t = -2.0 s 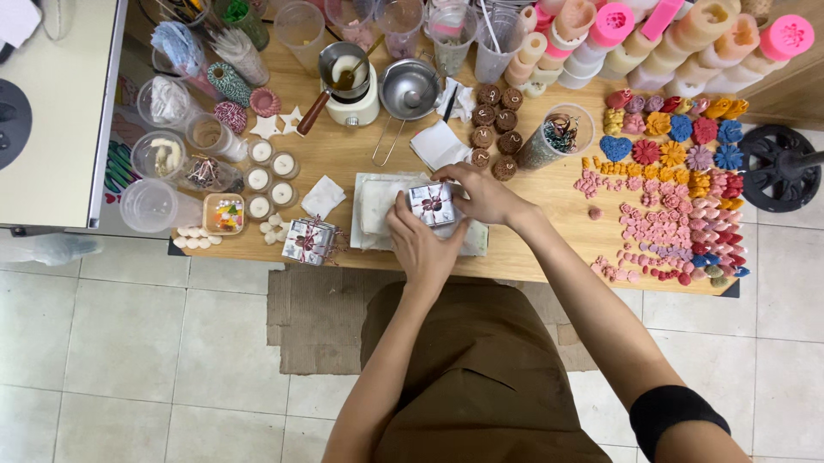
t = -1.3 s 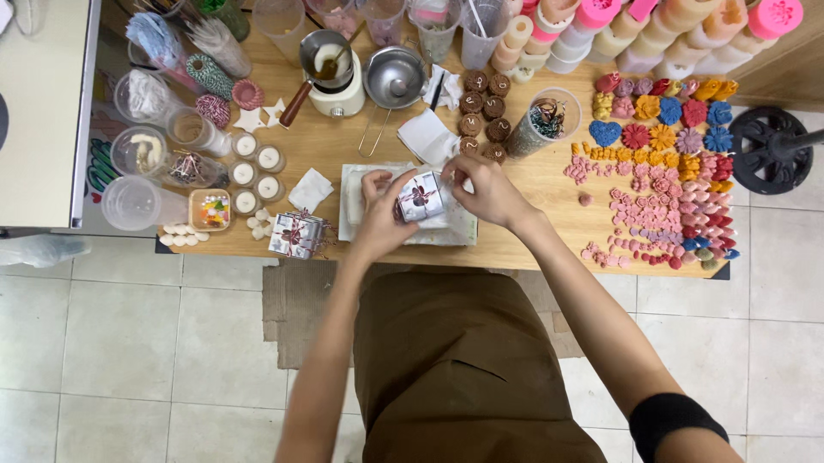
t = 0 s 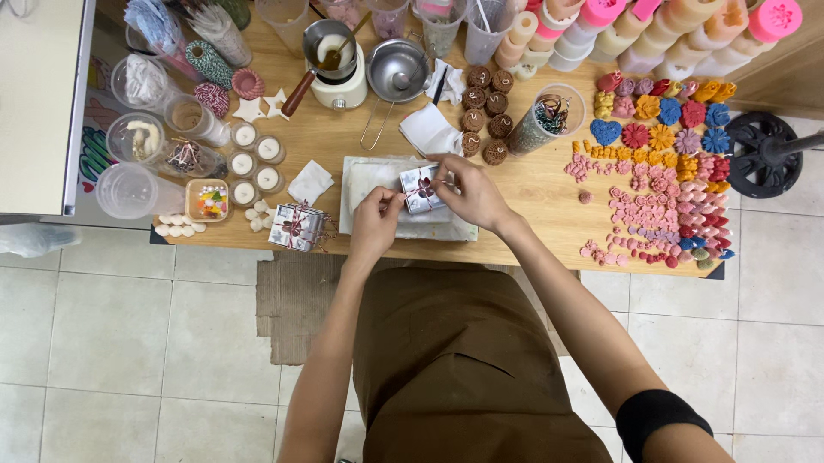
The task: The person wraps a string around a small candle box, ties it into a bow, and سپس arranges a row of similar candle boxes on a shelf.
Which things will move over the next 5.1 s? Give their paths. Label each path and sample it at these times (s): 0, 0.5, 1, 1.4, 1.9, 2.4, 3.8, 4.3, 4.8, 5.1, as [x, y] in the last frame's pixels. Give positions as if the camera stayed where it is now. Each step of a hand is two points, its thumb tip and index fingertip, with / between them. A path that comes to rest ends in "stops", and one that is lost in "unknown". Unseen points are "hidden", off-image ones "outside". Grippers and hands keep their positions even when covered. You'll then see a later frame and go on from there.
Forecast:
small patterned candle box: [424, 189] [422, 187] [426, 187] [426, 193] [430, 192] [434, 190] [434, 186] [436, 201] stops
left hand: [403, 195]/[398, 199] [400, 195]/[394, 198] [406, 200]/[398, 201] [410, 184]/[421, 188] [423, 184]/[429, 169] [419, 184]/[409, 172] [424, 186]/[431, 182] [426, 191]/[433, 187] stops
right hand: [437, 187]/[442, 183] [438, 181]/[446, 178] [441, 175]/[448, 173] [439, 180]/[441, 166] [439, 178]/[446, 173] [444, 177]/[438, 180] [441, 203]/[449, 199] [435, 189]/[431, 180] [443, 184]/[447, 183] [444, 200]/[447, 196]

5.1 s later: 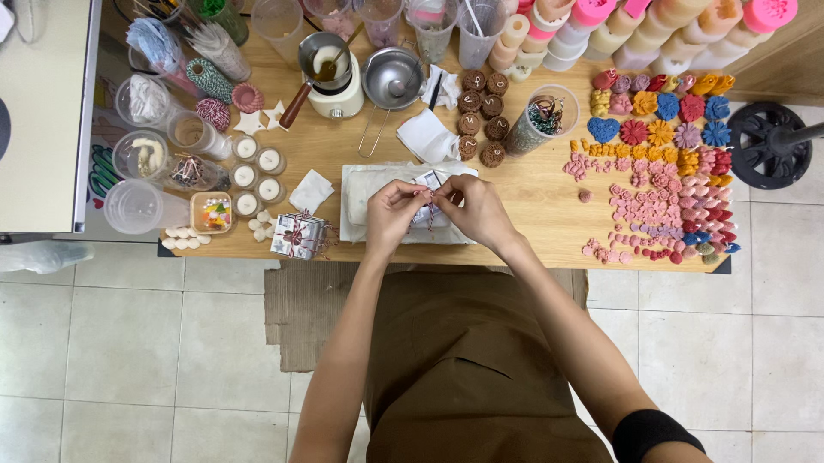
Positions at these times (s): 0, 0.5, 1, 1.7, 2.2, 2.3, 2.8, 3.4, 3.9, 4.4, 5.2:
left hand: [425, 195]/[424, 190] [424, 196]/[423, 192] [430, 199]/[427, 195] [426, 195]/[421, 190] [421, 192]/[422, 187] [422, 193]/[422, 187] [422, 194]/[422, 189] [413, 198]/[411, 190] [411, 206]/[408, 203] [406, 206]/[402, 207] [408, 211]/[395, 195]
right hand: [439, 200]/[442, 197] [439, 203]/[439, 189] [436, 201]/[432, 193] [433, 199]/[434, 190] [434, 194]/[431, 183] [431, 195]/[430, 185] [439, 198]/[433, 180] [445, 191]/[449, 189] [449, 186]/[452, 188] stops

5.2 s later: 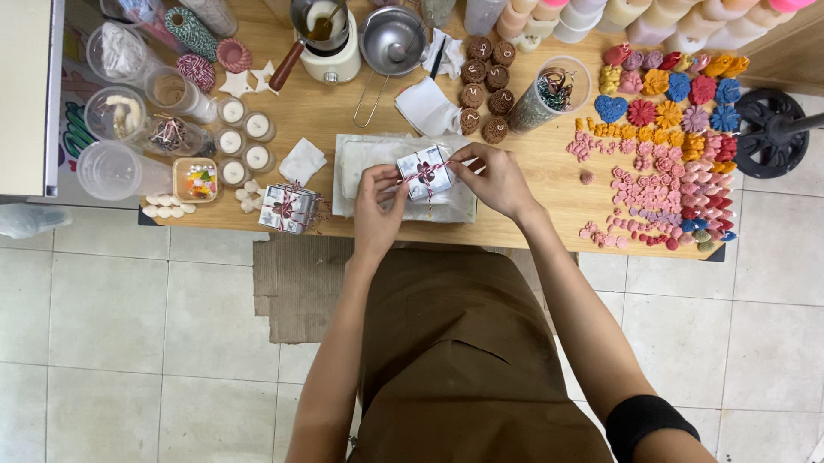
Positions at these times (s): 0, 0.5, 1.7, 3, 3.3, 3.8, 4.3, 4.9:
small patterned candle box: [425, 172] [427, 173] [428, 174] [428, 175] [426, 178] [421, 182] [401, 195] [147, 226]
red and white string: [426, 171] [427, 173] [426, 174] [426, 175] [426, 178] [421, 182] [402, 193] [146, 224]
left hand: [407, 185]/[393, 168] [400, 194]/[389, 174] [405, 186]/[394, 169] [398, 176]/[396, 177] [423, 216]/[379, 162] [427, 216]/[391, 167] [410, 226]/[368, 191] [195, 244]/[120, 241]
right hand: [454, 166]/[456, 160] [466, 178]/[466, 161] [431, 211]/[446, 205] [462, 199]/[473, 199] [474, 207]/[483, 199] [482, 227]/[488, 216] [492, 214]/[497, 199] [484, 183]/[486, 171]

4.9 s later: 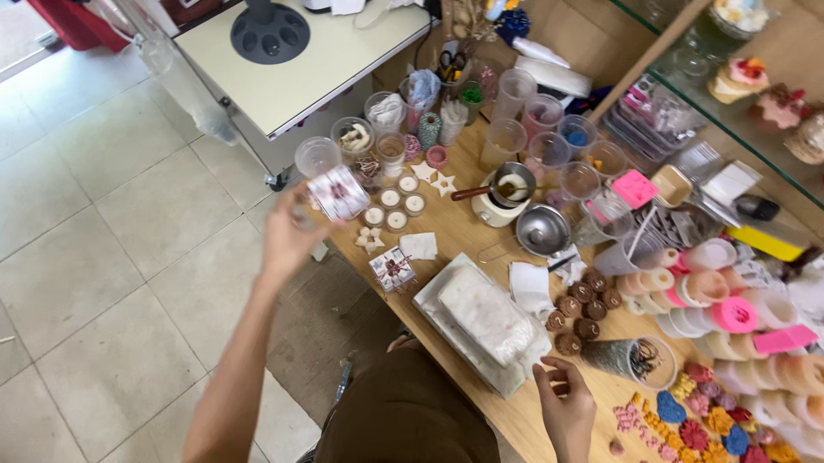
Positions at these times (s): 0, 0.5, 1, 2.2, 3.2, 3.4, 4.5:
small patterned candle box: [337, 194] [263, 110] [271, 117] [278, 130] [278, 130] [278, 130] [298, 128]
red and white string: [339, 193] [263, 108] [271, 115] [277, 128] [277, 128] [277, 128] [297, 127]
small patterned candle box: [391, 269] [391, 269] [391, 269] [400, 282] [268, 190] [217, 154] [268, 97]
left hand: [343, 225]/[311, 185] [274, 133]/[240, 109] [284, 141]/[252, 117] [403, 309]/[385, 266] [275, 221]/[255, 183] [227, 184]/[213, 150] [260, 118]/[282, 93]
right hand: [538, 369]/[545, 361] [534, 363]/[546, 355] [527, 360]/[540, 352] [452, 300]/[459, 286] [401, 211]/[398, 193] [323, 140]/[297, 118] [294, 149]/[323, 130]

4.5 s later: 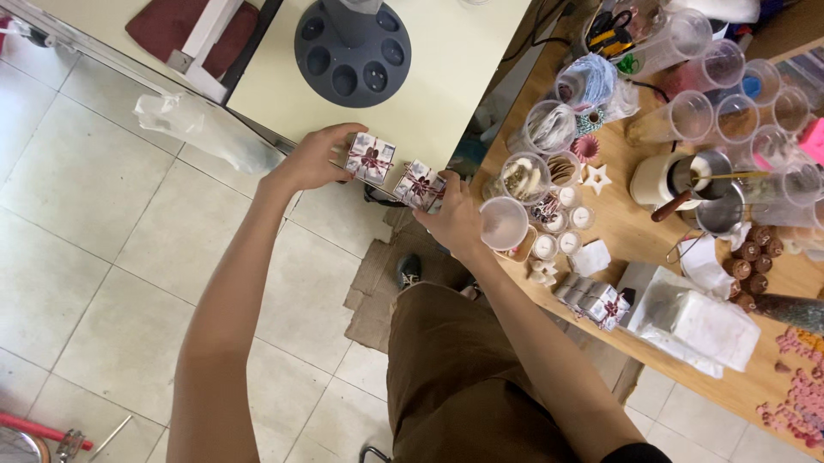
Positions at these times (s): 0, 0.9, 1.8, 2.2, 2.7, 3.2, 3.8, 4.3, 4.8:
small patterned candle box: [421, 186] [418, 174] [412, 173] [412, 177] [413, 194] stops
dark gray stand with round base: [352, 50] [352, 50] [352, 50] [352, 50] [345, 47] [361, 46] [367, 35] [373, 25] [373, 25]
left hand: [351, 181]/[365, 131] [352, 168]/[374, 123] [355, 174]/[377, 125] [362, 185]/[371, 104] [361, 108]/[296, 47] [368, 122]/[319, 29] [366, 88]/[319, 18] [574, 345]/[588, 302] [615, 361]/[613, 297]
right hand: [416, 212]/[444, 173] [414, 214]/[449, 156] [421, 205]/[430, 156] [424, 212]/[438, 152] [510, 260]/[548, 210] [543, 322]/[586, 285] [600, 349]/[643, 324] [599, 359]/[643, 316] [611, 345]/[666, 306]

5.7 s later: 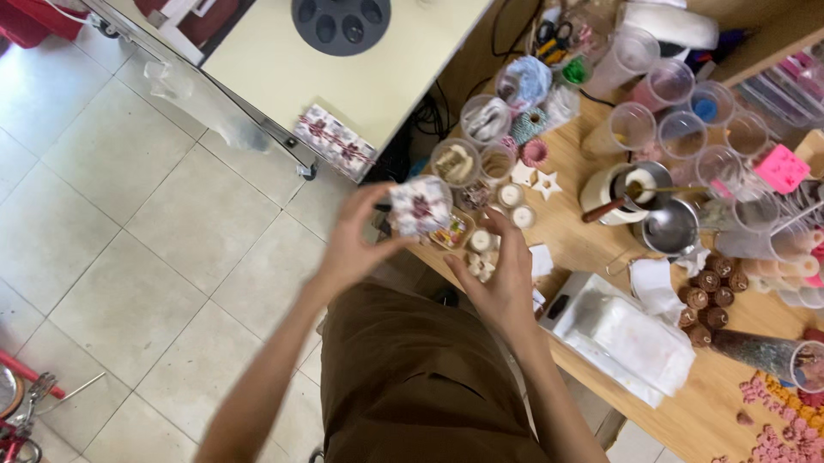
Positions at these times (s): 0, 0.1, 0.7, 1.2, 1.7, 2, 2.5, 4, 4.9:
small patterned candle box: [420, 206] [367, 173] [281, 106] [300, 105] [301, 103] [300, 100] [299, 108] stops
small patterned candle box: hidden hidden [531, 291] [531, 291] [531, 291] [531, 291] [531, 291] [400, 213] [276, 93]
left hand: [414, 243]/[393, 183] [356, 206]/[338, 145] [260, 120]/[282, 83] [280, 119]/[302, 82] [280, 118]/[305, 79] [279, 118]/[305, 78] [252, 121]/[267, 66] [357, 240]/[347, 172] [238, 97]/[252, 59]
right hand: [448, 259]/[489, 210] [441, 249]/[475, 206] [362, 222]/[398, 194] [355, 228]/[389, 204] [358, 234]/[393, 209] [372, 252]/[411, 231] [477, 337]/[523, 319] [348, 218]/[408, 165] [298, 201]/[351, 162]

